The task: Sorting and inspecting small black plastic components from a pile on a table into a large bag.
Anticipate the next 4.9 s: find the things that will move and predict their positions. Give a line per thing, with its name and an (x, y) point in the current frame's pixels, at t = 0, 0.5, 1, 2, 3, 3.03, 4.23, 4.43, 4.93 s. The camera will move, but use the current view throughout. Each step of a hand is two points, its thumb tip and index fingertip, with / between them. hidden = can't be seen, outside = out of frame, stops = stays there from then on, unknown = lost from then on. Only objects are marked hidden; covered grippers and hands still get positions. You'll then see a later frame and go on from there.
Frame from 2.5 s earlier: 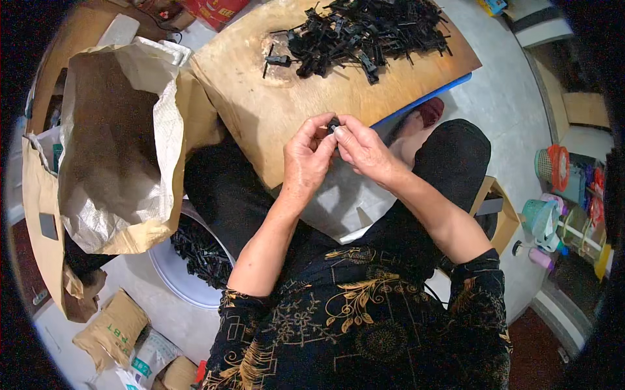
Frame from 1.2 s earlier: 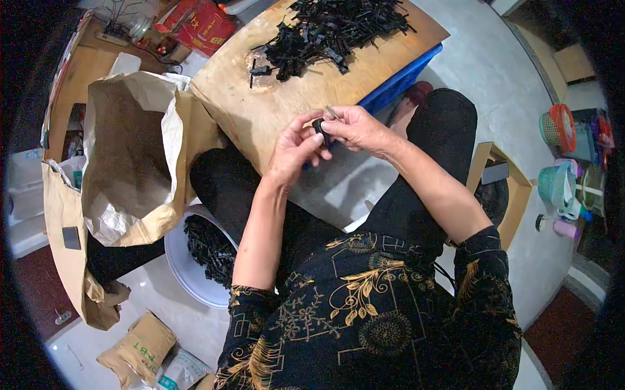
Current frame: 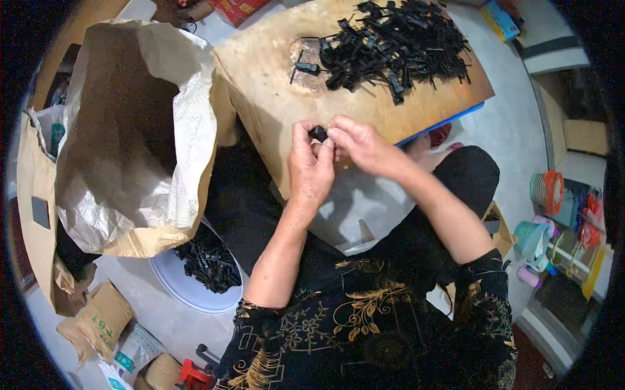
black plastic component: (318, 134) (317, 155) (328, 183) hidden hidden hidden hidden hidden hidden
black plastic component: (307, 68) (302, 67) (355, 154) (371, 146) (341, 128) (341, 128) (349, 146) (339, 151) (344, 147)
left hand: (333, 139)/(324, 130) (304, 124)/(313, 132) (342, 145)/(355, 148) (370, 156)/(371, 139) (342, 137)/(335, 118) (342, 137)/(335, 118) (359, 155)/(354, 134) (350, 158)/(347, 141) (350, 153)/(345, 140)
right hand: (332, 132)/(333, 139) (322, 71)/(319, 64) (380, 153)/(365, 137) (378, 149)/(365, 139) (362, 139)/(358, 133) (364, 140)/(360, 134) (360, 151)/(354, 160) (355, 156)/(345, 164) (355, 148)/(353, 151)

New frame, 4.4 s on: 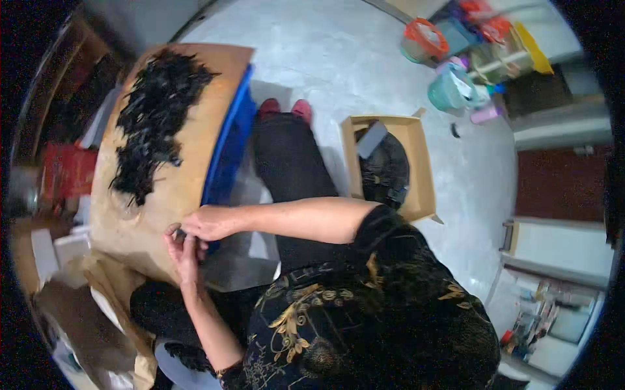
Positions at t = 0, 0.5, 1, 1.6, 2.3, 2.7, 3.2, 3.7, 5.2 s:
small metal trimming blade: hidden hidden hidden (172, 133) (195, 227) (194, 223) (189, 236) hidden hidden
left hand: (191, 230)/(182, 221) (190, 227)/(179, 223) (165, 228)/(169, 228) (181, 349)/(179, 348) (197, 245)/(164, 231) (200, 236)/(181, 226) (196, 237)/(185, 231) (194, 235)/(181, 231) (196, 239)/(184, 221)
right hand: (188, 229)/(194, 236) (184, 224)/(190, 223) (169, 176)/(170, 163) (169, 148)/(182, 149) (195, 237)/(211, 237) (192, 230)/(207, 235) (190, 235)/(198, 235) (190, 231)/(196, 228) (187, 224)/(191, 230)

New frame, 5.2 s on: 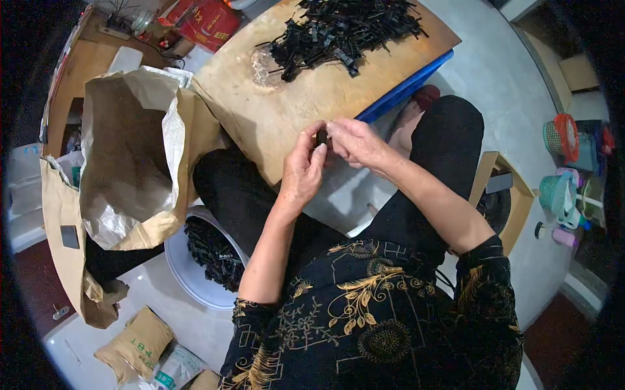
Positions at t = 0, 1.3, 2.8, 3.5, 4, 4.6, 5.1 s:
black plastic component: (321, 136) (307, 128) hidden hidden hidden hidden (301, 179)
black plastic component: (351, 65) (345, 54) (330, 161) (325, 164) (329, 138) (317, 142) (303, 141)
left hand: (326, 147)/(325, 124) (310, 130)/(307, 117) (323, 143)/(337, 149) (331, 170)/(324, 151) (334, 150)/(330, 134) (321, 147)/(319, 135) (298, 142)/(296, 126)
right hand: (328, 128)/(323, 136) (353, 67)/(356, 56) (356, 144)/(332, 139) (344, 154)/(333, 148) (336, 141)/(326, 134) (323, 141)/(320, 134) (332, 145)/(328, 147)

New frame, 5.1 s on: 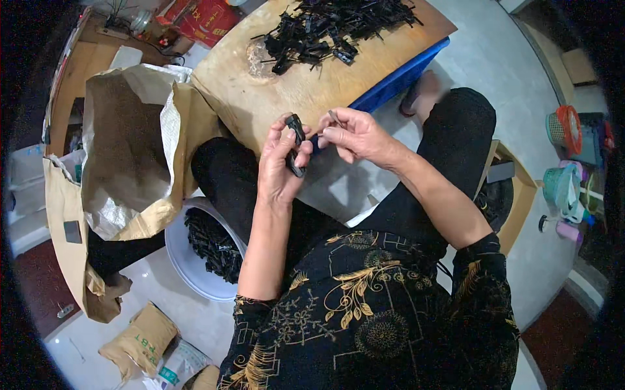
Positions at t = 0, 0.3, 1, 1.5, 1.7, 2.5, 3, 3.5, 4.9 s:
small metal trimming blade: (333, 116) (344, 110) (329, 86) (320, 73) (316, 69) (319, 66) (325, 89) (314, 101) (329, 80)
black plastic component: (295, 166) (308, 170) hidden hidden hidden hidden hidden hidden hidden
black plastic component: (295, 128) (320, 133) (314, 107) (302, 102) (290, 101) (306, 126) (309, 119) (302, 117) hidden
black plastic component: (309, 60) (309, 60) (309, 60) (309, 60) (309, 60) (300, 84) (316, 104) stops
left hand: (292, 129)/(290, 114) (316, 134)/(316, 116) (326, 117)/(321, 99) (310, 104)/(302, 97) (301, 95)/(300, 98) (302, 100)/(287, 86) (330, 114)/(312, 96) (321, 112)/(306, 96) (305, 108)/(309, 88)
right hand: (325, 132)/(321, 134) (330, 125)/(326, 124) (326, 106)/(328, 121) (311, 100)/(314, 104) (316, 80)/(315, 75) (317, 74)/(313, 80) (314, 95)/(314, 101) (316, 100)/(323, 112) (319, 95)/(316, 93)

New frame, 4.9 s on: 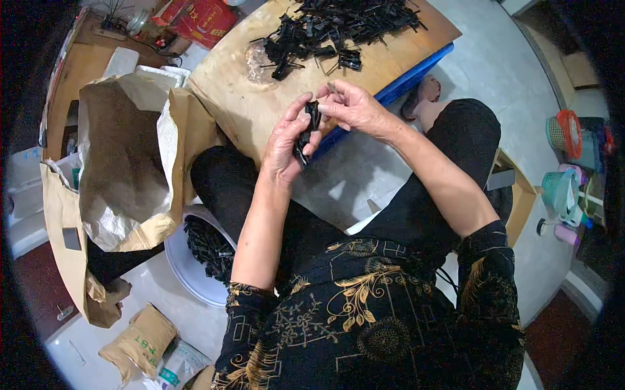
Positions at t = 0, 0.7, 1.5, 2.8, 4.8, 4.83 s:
small metal trimming blade: (331, 88) hidden hidden hidden (313, 78) (313, 77)
black plastic component: (350, 61) (350, 61) (350, 61) (291, 81) (281, 91) (282, 91)
left hand: (306, 117)/(310, 96) (319, 119)/(314, 103) (311, 111)/(307, 97) (251, 110)/(264, 103) (277, 91)/(275, 75) (280, 92)/(278, 75)
right hand: (321, 104)/(316, 101) (320, 102)/(322, 116) (313, 104)/(306, 105) (308, 85)/(301, 71) (305, 89)/(303, 95) (305, 88)/(304, 94)

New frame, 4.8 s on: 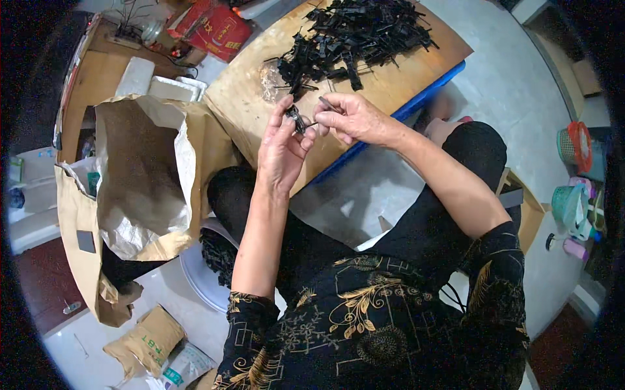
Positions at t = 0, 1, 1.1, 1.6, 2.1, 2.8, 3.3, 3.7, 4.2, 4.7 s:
small metal trimming blade: (326, 103) hidden hidden hidden hidden hidden (333, 109) (325, 115) (329, 102) (333, 89)
black plastic component: (296, 118) (322, 102) (321, 101) (314, 102) (309, 118) (305, 152) (308, 133) (306, 134) (303, 135) (300, 136)
black plastic component: (353, 76) (353, 76) (353, 76) (353, 76) (356, 77) (322, 131) (317, 118) (317, 116) (309, 108) (304, 108)
left hand: (294, 118)/(292, 100) (325, 110)/(322, 89) (325, 110)/(320, 90) (315, 111)/(314, 92) (305, 104)/(306, 99) (313, 117)/(332, 124) (325, 122)/(323, 108) (332, 124)/(325, 111) (324, 112)/(312, 99) (302, 109)/(302, 92)
right hand: (318, 115)/(317, 119) (332, 97)/(328, 109) (329, 101)/(322, 108) (316, 104)/(310, 103) (354, 90)/(367, 72) (347, 127)/(324, 113) (338, 115)/(336, 108) (328, 116)/(334, 123) (320, 108)/(325, 110) (325, 102)/(324, 105)

